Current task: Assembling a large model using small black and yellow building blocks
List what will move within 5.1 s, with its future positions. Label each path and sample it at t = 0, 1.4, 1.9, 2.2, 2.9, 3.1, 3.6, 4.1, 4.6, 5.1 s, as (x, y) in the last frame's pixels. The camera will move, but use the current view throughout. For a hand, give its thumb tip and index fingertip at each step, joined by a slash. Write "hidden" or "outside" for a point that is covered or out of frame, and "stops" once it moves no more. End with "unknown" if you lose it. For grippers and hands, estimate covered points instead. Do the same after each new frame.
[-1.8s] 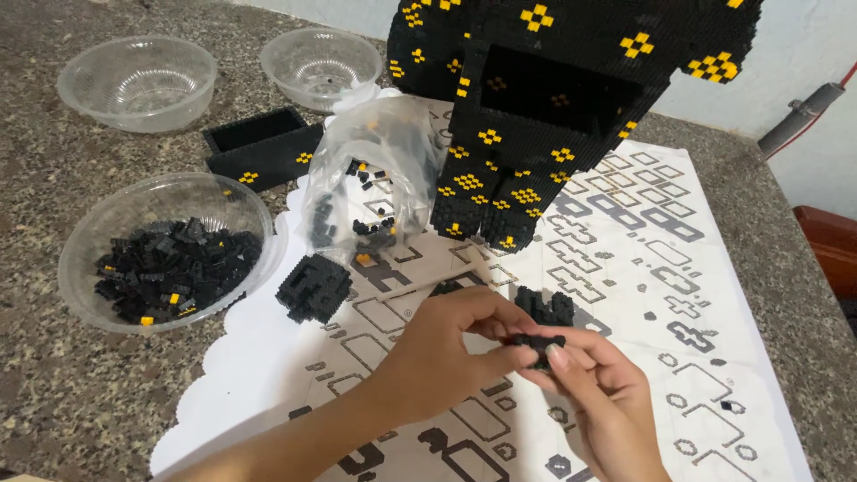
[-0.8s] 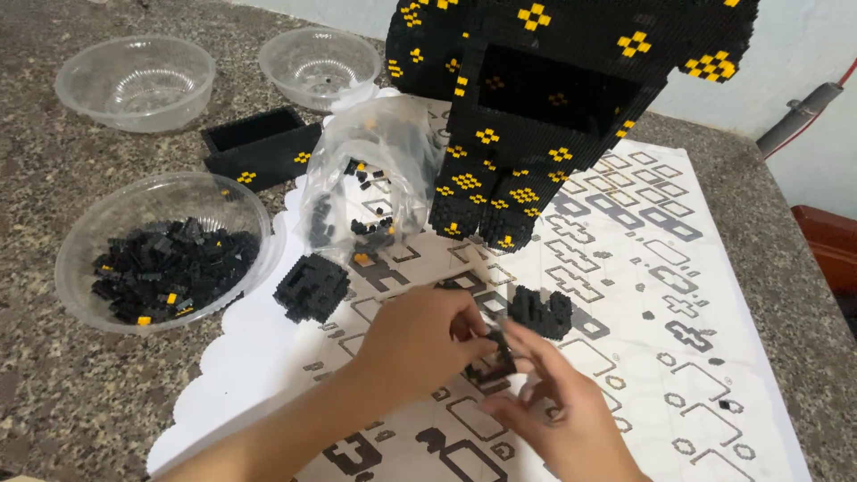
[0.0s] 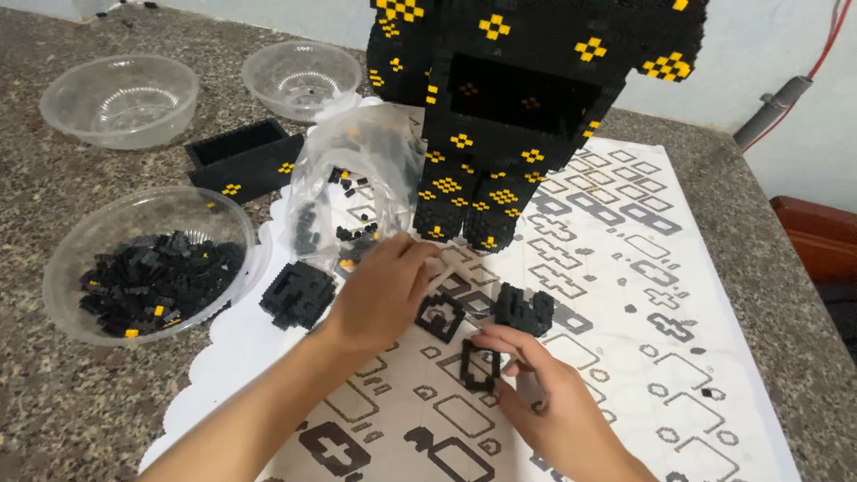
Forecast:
black rectangular block frame: (479, 366) (489, 367) (494, 404) (487, 390) (467, 378) (467, 378) (469, 377) (467, 380) (464, 383) (465, 388)
small white plastic hammer: (439, 270) (461, 364) (461, 341) (460, 344) (463, 362) (459, 363) (458, 375) (463, 349) (489, 353) (497, 370)
left hand: (430, 263)/(439, 252) (454, 357)/(448, 365) (456, 341)/(453, 356) (455, 345)/(448, 356) (455, 357)/(450, 369) (456, 359)/(441, 372) (455, 370)/(436, 384) (464, 353)/(455, 360) (492, 354)/(478, 372) (496, 369)/(497, 377)
right hand: (506, 385)/(479, 332) (485, 390)/(480, 328) (489, 407)/(474, 355) (481, 404)/(474, 355) (479, 405)/(472, 339) (482, 403)/(473, 332) (487, 400)/(472, 335) (484, 406)/(473, 332) (479, 404)/(477, 327) (482, 409)/(479, 326)

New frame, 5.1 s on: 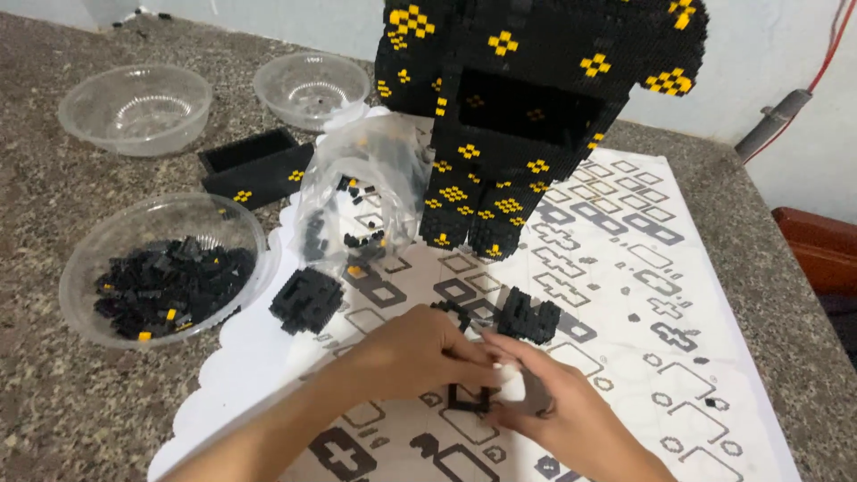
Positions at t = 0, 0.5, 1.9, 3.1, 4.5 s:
black rectangular block frame: (469, 395) (475, 386) (465, 392) (467, 388) (507, 340)
small white plastic hammer: (502, 376) (485, 403) (499, 369) (459, 358) hidden
left hand: (500, 376)/(501, 384) (476, 399)/(477, 405) (494, 370)/(496, 375) (456, 364)/(445, 372) (445, 295)/(455, 289)
right hand: (486, 416)/(483, 334) (493, 422)/(473, 336) (485, 415)/(482, 334) (485, 414)/(475, 345) (523, 373)/(532, 325)

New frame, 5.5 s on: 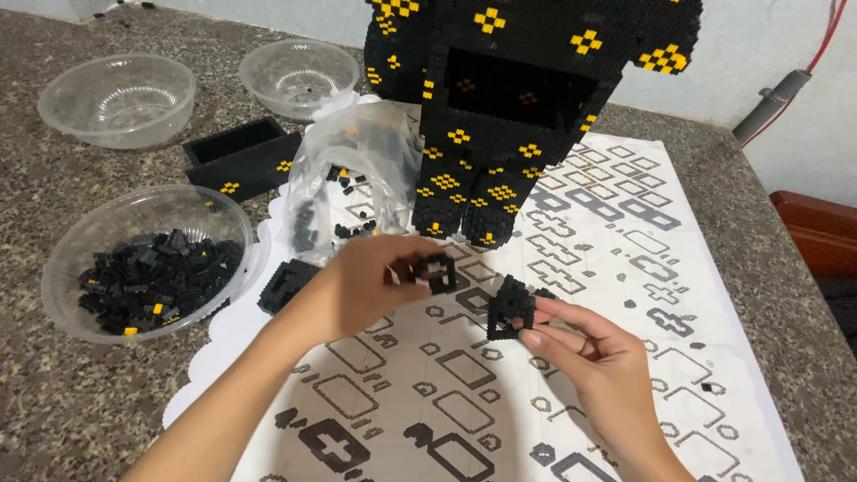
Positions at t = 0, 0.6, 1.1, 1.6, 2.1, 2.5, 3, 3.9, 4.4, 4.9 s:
black rectangular block frame: (510, 316) (480, 347) (471, 369) (468, 377) stops
black block frame with cross-shaped opening: (431, 273) (391, 345) (395, 356) stops
left hand: (426, 293)/(439, 255) (405, 327)/(413, 331) (408, 337)/(407, 347) (389, 295)/(444, 277) (375, 330)/(411, 246) (385, 322)/(418, 254) (389, 316)/(431, 267) (318, 250)/(349, 226) (324, 239)/(352, 220) (330, 234)/(345, 206)
right hand: (531, 343)/(537, 304) (505, 363)/(498, 334) (498, 366)/(488, 339) (455, 420)/(447, 347) (434, 434)/(439, 341) (426, 425)/(432, 343) (460, 362)/(452, 337) stops

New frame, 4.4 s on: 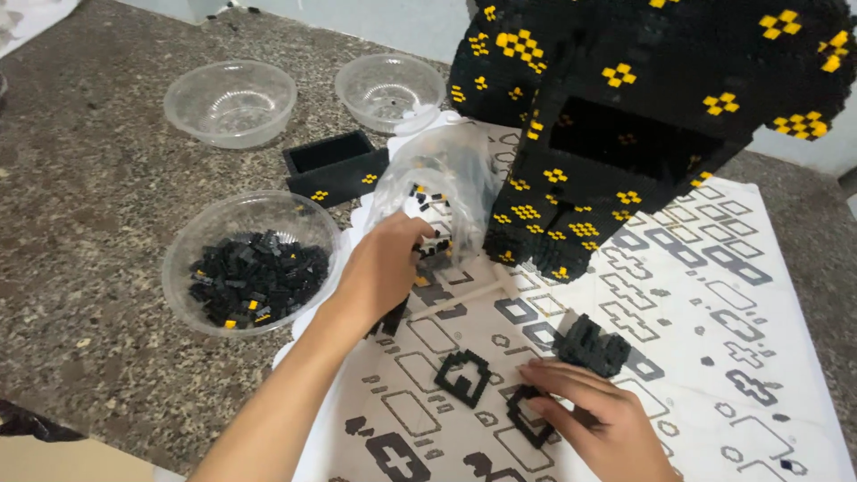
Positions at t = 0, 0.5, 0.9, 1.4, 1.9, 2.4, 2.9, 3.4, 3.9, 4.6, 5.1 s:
tiny black brick: hidden (416, 240) (423, 234) (447, 232) (459, 238) (490, 275) (552, 377) (570, 385) (617, 369) (621, 368) (625, 368)
left hand: (402, 256)/(429, 240) (407, 252)/(425, 226) (420, 242)/(430, 224) (445, 235)/(447, 234) (452, 241)/(464, 240) (478, 274)/(500, 274) (551, 383)/(565, 375) (558, 377)/(576, 348) (502, 254)/(510, 250) (507, 262)/(516, 265) (504, 264)/(513, 266)
right hand: (535, 403)/(523, 377) (534, 407)/(523, 378) (535, 408)/(524, 378) (534, 415)/(527, 380) (537, 412)/(528, 379) (535, 413)/(525, 378) (550, 400)/(545, 399) (577, 388)/(561, 392) (629, 374)/(614, 372) (634, 369)/(618, 376) (636, 368)/(621, 378)

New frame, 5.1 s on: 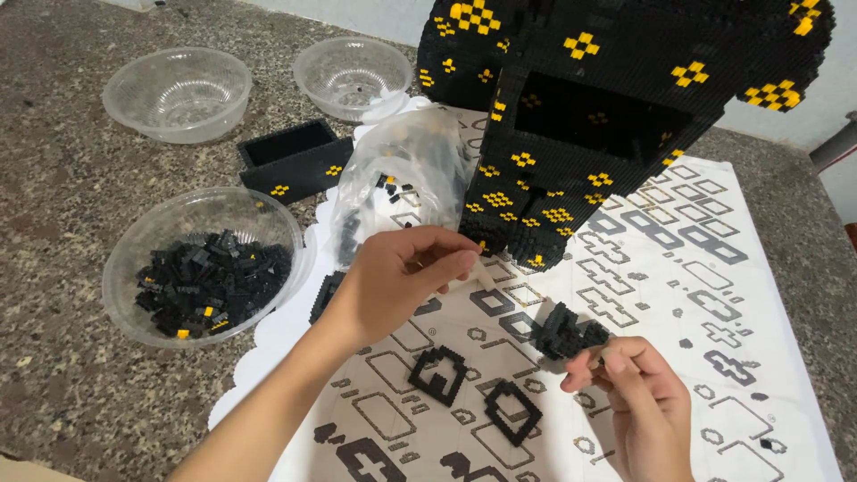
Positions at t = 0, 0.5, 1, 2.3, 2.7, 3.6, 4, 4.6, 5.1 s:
tiny black brick: (600, 357) (602, 357) (610, 354) (617, 354) (617, 353) (557, 381) (529, 394) (544, 371) (544, 364)
left hand: (469, 257)/(479, 257) (454, 244)/(469, 248) (408, 200)/(419, 199) (240, 275)/(245, 245) (261, 215)/(246, 217) (480, 341)/(472, 345) (488, 346)/(483, 347) (536, 381)/(538, 373) (540, 375)/(543, 368)
right hand: (611, 356)/(596, 367) (614, 356)/(599, 366) (621, 355)/(612, 375) (629, 356)/(616, 366) (629, 354)/(615, 364) (525, 408)/(502, 391) (539, 389)/(525, 397) (546, 379)/(534, 394) (552, 369)/(547, 366)

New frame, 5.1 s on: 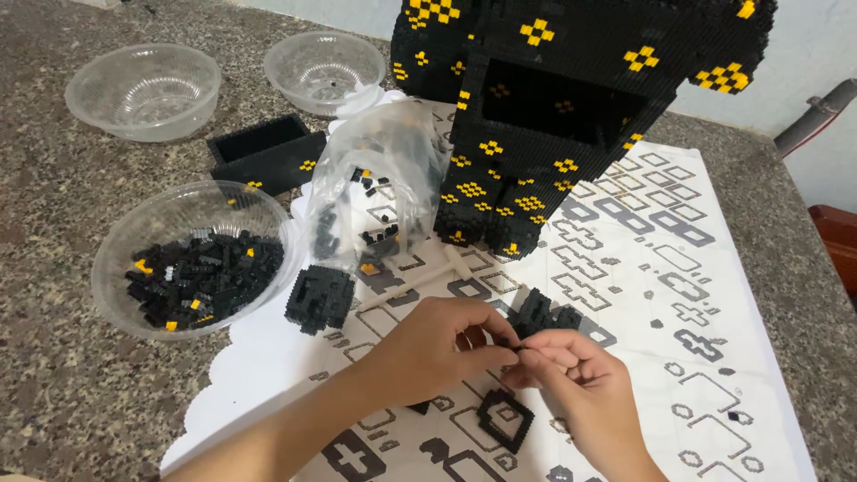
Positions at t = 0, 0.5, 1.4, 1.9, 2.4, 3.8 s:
tiny black brick: (521, 348) (521, 352) (529, 338) stops
tiny black brick: (510, 347) (511, 348) (468, 269) (481, 287) (505, 328) (502, 310)
left hand: (514, 356)/(517, 349) (521, 358)/(520, 347) (457, 275)/(469, 256) (471, 294)/(484, 278) (498, 332)/(510, 320) (494, 316)/(501, 303)
right hand: (529, 352)/(524, 349) (532, 362)/(527, 347) (543, 354)/(536, 331) (551, 351)/(541, 326) stops

